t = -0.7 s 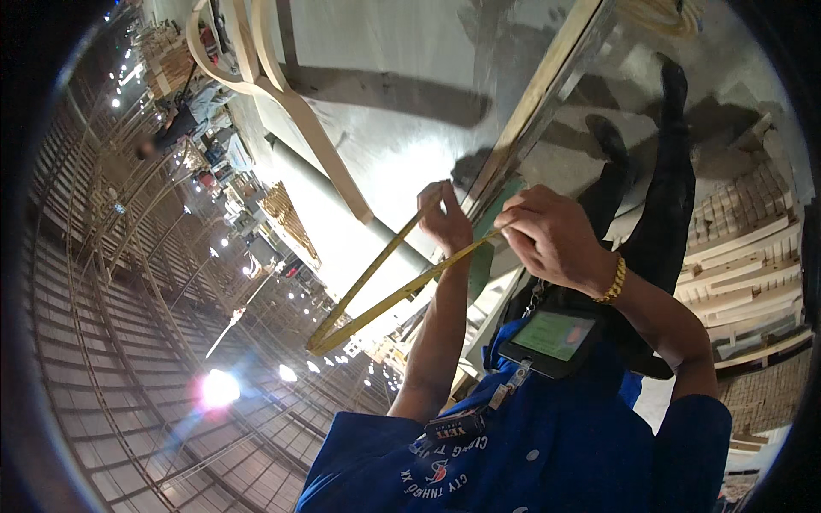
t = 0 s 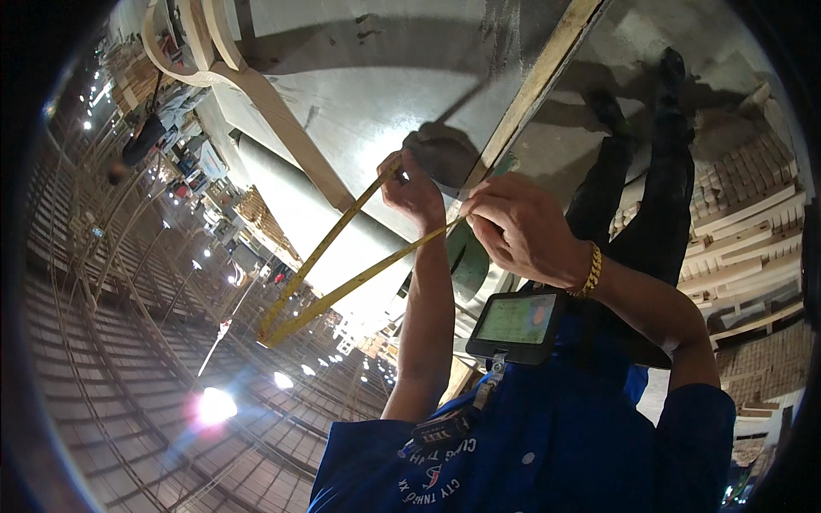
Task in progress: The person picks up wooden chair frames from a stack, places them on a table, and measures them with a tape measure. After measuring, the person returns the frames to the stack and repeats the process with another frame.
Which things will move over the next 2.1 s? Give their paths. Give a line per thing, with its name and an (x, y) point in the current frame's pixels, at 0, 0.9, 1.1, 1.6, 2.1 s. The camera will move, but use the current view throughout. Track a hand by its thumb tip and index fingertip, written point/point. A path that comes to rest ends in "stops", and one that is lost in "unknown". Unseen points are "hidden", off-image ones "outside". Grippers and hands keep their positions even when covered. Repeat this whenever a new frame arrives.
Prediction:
yellow tape strip: (327, 298) (470, 176) (591, 111) hidden hidden
wooden chair back frame: (221, 35) (221, 35) (221, 35) (216, 17) (362, 31)
left hand: (405, 151)/(403, 152) (419, 170)/(420, 167) (491, 198)/(486, 182) (343, 113)/(339, 114) (522, 237)/(503, 214)
right hand: (482, 218)/(477, 213) (548, 189)/(534, 148) (631, 173)/(607, 124) (707, 83)/(681, 17) unknown

